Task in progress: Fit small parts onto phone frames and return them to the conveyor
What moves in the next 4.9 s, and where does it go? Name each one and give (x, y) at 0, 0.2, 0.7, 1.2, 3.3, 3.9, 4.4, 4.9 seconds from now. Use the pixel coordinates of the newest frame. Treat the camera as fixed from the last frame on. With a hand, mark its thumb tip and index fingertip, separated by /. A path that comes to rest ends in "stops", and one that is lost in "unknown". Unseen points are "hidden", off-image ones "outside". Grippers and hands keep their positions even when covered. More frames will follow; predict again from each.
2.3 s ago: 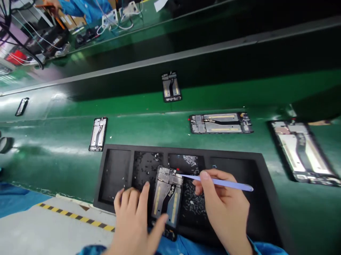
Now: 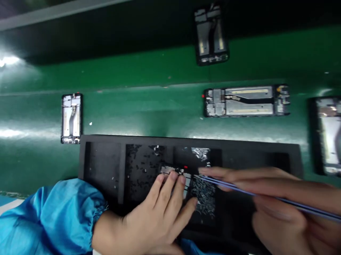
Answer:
purple tweezers: (269, 198) (215, 173) (216, 184) (205, 153) (203, 169) (202, 162) (226, 139) (220, 137)
phone frame with black ribbon cable: (174, 202) (171, 198) (171, 196) (172, 194) (174, 201) (175, 199) (181, 197) (183, 196)
left hand: (189, 252)/(194, 196) (184, 221)/(195, 196) (185, 217)/(195, 195) (183, 216)/(197, 198) (183, 221)/(186, 187) (175, 193)/(163, 165) (174, 195)/(163, 167) (173, 195)/(164, 165)
right hand: (233, 189)/(218, 188) (182, 166)/(173, 168) (180, 175)/(173, 173) (182, 155)/(172, 152) (174, 162)/(174, 170) (176, 164)/(177, 165) (198, 137)/(203, 147) (199, 136)/(204, 147)

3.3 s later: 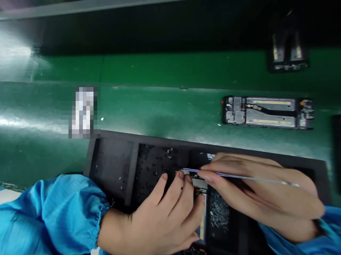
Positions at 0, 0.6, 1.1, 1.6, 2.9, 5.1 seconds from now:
purple tweezers: (240, 177) (240, 169) (270, 145) (260, 143) outside (329, 170)
phone frame with black ribbon cable: (192, 209) (197, 208) (202, 205) (201, 205) (202, 234) (229, 31)
phone frame with silver plate: (84, 113) (84, 113) (84, 113) (84, 113) (84, 113) (186, 197)
left hand: (197, 231)/(203, 195) (191, 200)/(180, 168) (190, 202)/(179, 171) (188, 202)/(179, 169) (181, 211)/(162, 185) (207, 213)/(189, 174)
right hand: (200, 166)/(200, 175) (207, 168)/(207, 170) (235, 140)/(236, 152) (235, 139)/(235, 153) outside/(329, 156) (280, 168)/(278, 189)

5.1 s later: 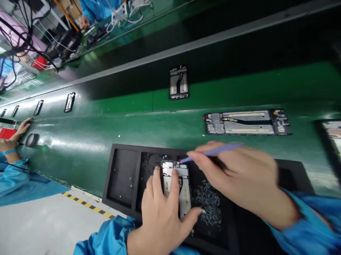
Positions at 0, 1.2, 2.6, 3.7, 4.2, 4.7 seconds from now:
purple tweezers: (212, 152) (178, 147) (188, 153) (183, 156) (180, 157) (189, 160)
phone frame with silver plate: (176, 190) (180, 192) (181, 194) (185, 198) (185, 198) (187, 199)
left hand: (195, 205)/(174, 169) (190, 216)/(188, 180) (187, 217)/(188, 182) (190, 241)/(192, 190) (189, 235)/(191, 191) (188, 233)/(191, 191)
right hand: (191, 152)/(200, 166) (169, 146)/(173, 156) (178, 153)/(177, 160) (173, 155)/(167, 156) (172, 156)/(168, 156) (176, 159)/(171, 161)

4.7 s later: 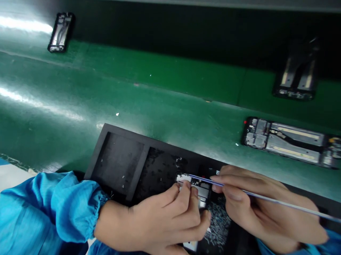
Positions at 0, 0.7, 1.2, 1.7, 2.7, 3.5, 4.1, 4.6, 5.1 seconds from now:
purple tweezers: (264, 198) (258, 201) (264, 158) (251, 155) (206, 178) (189, 189) (192, 199) (174, 213) (225, 213)
phone frame with silver plate: (192, 212) (191, 210) (190, 205) (189, 200) (191, 204) (189, 210) (190, 211) (192, 199) (189, 209)
left hand: outside/(207, 212) (194, 253)/(209, 214) unknown
right hand: (221, 181)/(211, 181) (214, 189)/(207, 183) (267, 148)/(241, 153) (227, 151)/(209, 150) (181, 171)/(177, 173) (171, 185)/(162, 184) (172, 189)/(164, 189) (178, 207)/(158, 197) (193, 194)/(180, 191)

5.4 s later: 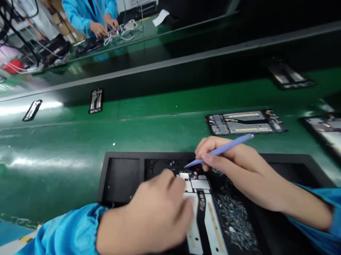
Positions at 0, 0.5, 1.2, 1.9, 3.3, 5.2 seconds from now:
purple tweezers: (220, 150) (211, 159) (212, 155) (223, 154) (219, 149) (278, 203)
phone frame with silver plate: (198, 214) (204, 214) (206, 217) (208, 220) (208, 219) (178, 95)
phone frame with black ribbon cable: (96, 101) (96, 101) (96, 101) (96, 101) (96, 101) (116, 92)
left hand: (191, 196)/(185, 193) (178, 173)/(180, 173) (179, 174)/(179, 174) (180, 175)/(180, 174) (181, 176)/(181, 174) (138, 91)/(128, 87)
right hand: (198, 152)/(202, 165) (199, 161)/(197, 170) (201, 159)/(205, 169) (211, 159)/(212, 163) (209, 150)/(204, 154) (270, 184)/(243, 188)

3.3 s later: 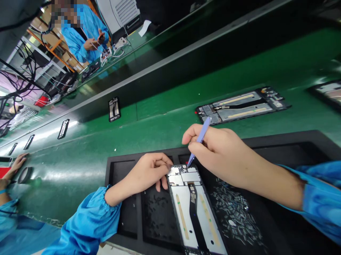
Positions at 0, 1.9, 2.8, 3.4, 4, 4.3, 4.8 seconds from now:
purple tweezers: (199, 141) (266, 189) (193, 150) (201, 161) (200, 156) (199, 157) (203, 159)
phone frame with silver plate: (193, 210) (158, 99) stops
phone frame with black ribbon cable: (114, 109) (122, 100) (197, 231) (177, 201) (166, 196) stops
left hand: (172, 171)/(173, 170) (131, 100)/(122, 98) (226, 246)/(181, 198) outside/(231, 247) outside/(230, 247) outside/(229, 246) outside/(229, 245)
right hand: (190, 143)/(186, 148) (252, 169)/(231, 178) (180, 156)/(180, 163) (181, 163)/(183, 168) (179, 161)/(185, 167) (178, 164)/(184, 167) (181, 164)/(182, 167)

